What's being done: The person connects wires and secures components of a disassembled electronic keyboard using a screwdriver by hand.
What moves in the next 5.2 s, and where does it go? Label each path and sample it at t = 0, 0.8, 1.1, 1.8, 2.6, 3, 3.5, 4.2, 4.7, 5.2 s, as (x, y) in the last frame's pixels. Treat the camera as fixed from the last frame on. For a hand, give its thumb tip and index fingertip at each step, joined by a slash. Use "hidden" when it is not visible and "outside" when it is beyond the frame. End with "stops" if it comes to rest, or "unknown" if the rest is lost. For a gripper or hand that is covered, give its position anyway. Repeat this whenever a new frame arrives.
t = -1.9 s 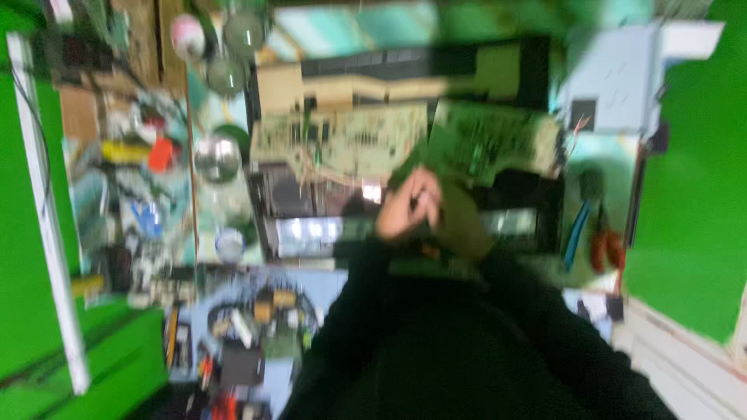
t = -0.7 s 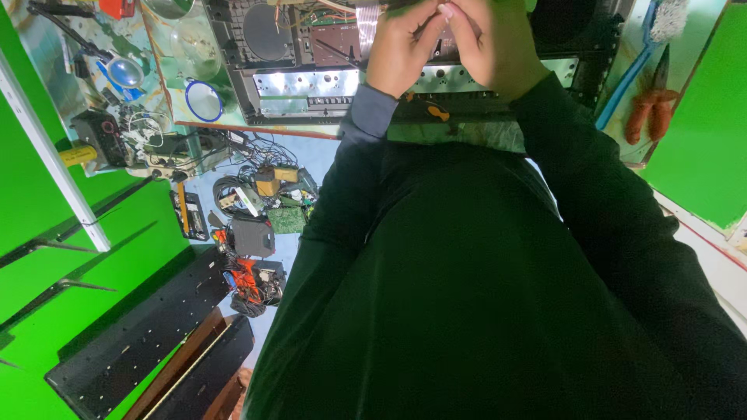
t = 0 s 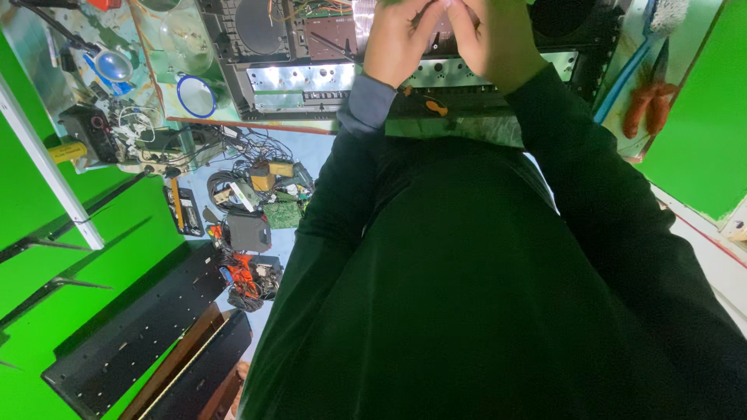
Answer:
left hand: (440, 4)/outside (441, 6)/(441, 1) (441, 5)/outside (438, 9)/(437, 4) (437, 10)/(436, 7) (438, 10)/(437, 5) (438, 11)/(436, 8) (438, 9)/(431, 17) stops

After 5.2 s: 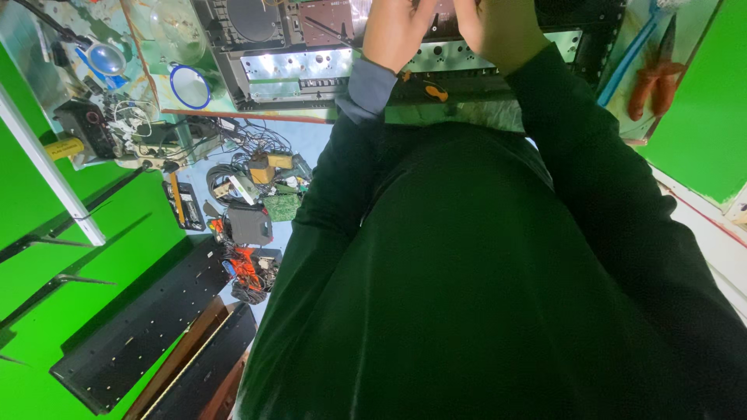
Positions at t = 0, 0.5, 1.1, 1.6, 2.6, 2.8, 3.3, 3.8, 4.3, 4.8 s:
yellow and black screwdriver: (428, 89) (428, 89) (428, 89) (428, 89) (428, 89) (428, 89) (428, 89) (428, 89) (403, 74) (371, 81)
thin screwdriver with translucent amber handle: (405, 76) (405, 76) (405, 76) (405, 76) (405, 76) (405, 76) (405, 76) (405, 76) (354, 49) (284, 26)

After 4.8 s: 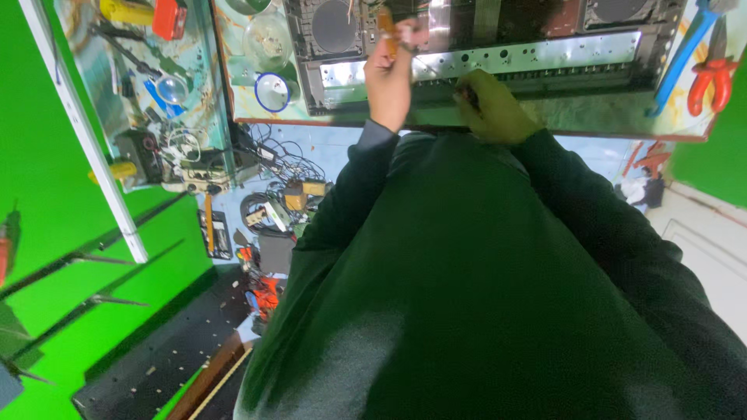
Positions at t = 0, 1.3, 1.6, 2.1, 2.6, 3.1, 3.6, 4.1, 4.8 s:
yellow and black screwdriver: (460, 90) (418, 136) (456, 136) (474, 133) (479, 126) (486, 117) (530, 42) (510, 69) (511, 60)
thin screwdriver with translucent amber handle: (390, 42) (425, 65) (454, 69) (465, 70) (458, 67) (445, 61) (429, 65) (435, 58) (437, 53)
left hand: (401, 43)/(406, 33) (449, 66)/(453, 61) (476, 70)/(482, 62) (486, 65)/(491, 69) (475, 60)/(490, 47) (457, 46)/(469, 54) (427, 40)/(441, 39) (444, 51)/(453, 49) (444, 47)/(458, 45)
right hand: (460, 100)/(462, 89) (459, 38)/(461, 31) (488, 38)/(488, 36) (501, 53)/(499, 51) (489, 41)/(489, 50) (497, 40)/(495, 48) (478, 64)/(464, 43) (478, 48)/(480, 41) (478, 42)/(481, 35)

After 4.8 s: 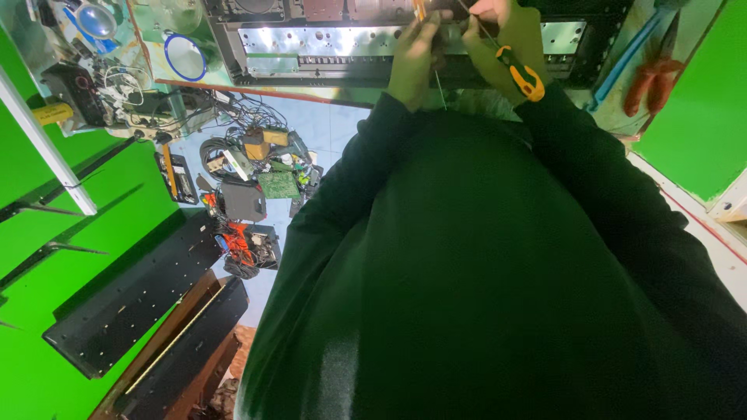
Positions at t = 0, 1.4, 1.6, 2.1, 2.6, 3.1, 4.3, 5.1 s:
yellow and black screwdriver: (504, 52) (507, 47) (503, 47) (503, 47) (505, 44) (508, 41) hidden (544, 0)
left hand: (432, 20)/(448, 17) (430, 16)/(440, 17) (429, 16)/(438, 16) (427, 16)/(437, 16) (423, 18)/(432, 9) (427, 14)/(442, 8) (445, 69)/(451, 45) (446, 66)/(447, 45)
right hand: (471, 25)/(475, 17) (468, 20)/(469, 19) (470, 20)/(469, 15) (472, 18)/(468, 17) (473, 17)/(470, 19) (471, 19)/(469, 17) (469, 2)/outside (472, 1)/outside

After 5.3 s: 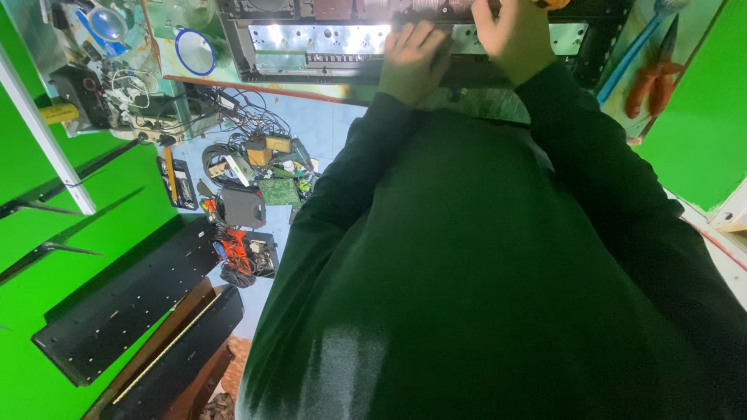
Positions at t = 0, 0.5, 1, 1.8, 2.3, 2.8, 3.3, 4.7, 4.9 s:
yellow and black screwdriver: (549, 3) (520, 7) (522, 20) (519, 19) (533, 54) (538, 15) hidden hidden hidden
left hand: (447, 50)/(444, 33) (443, 27)/(439, 18) (440, 18)/outside (441, 21)/outside (429, 17)/(419, 13) (451, 44)/(447, 34) (441, 41)/(444, 23) (450, 10)/(449, 0) (445, 14)/outside
right hand: (484, 8)/(488, 1) (487, 6)/(485, 3) (484, 16)/(482, 12) (488, 13)/(484, 13) (491, 29)/(488, 21) (475, 39)/(469, 51) outside outside outside

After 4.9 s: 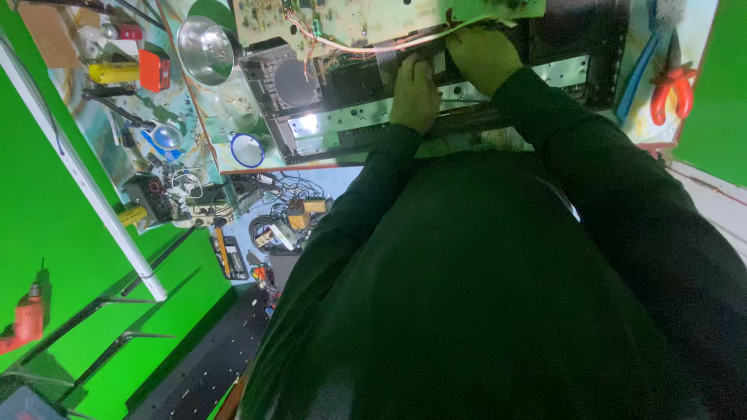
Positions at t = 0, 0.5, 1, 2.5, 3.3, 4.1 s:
right hand: (463, 51)/(458, 38) (463, 51)/(462, 45) (459, 52)/(460, 48) (461, 47)/(466, 43) (454, 49)/(462, 45) (461, 60)/(462, 55)

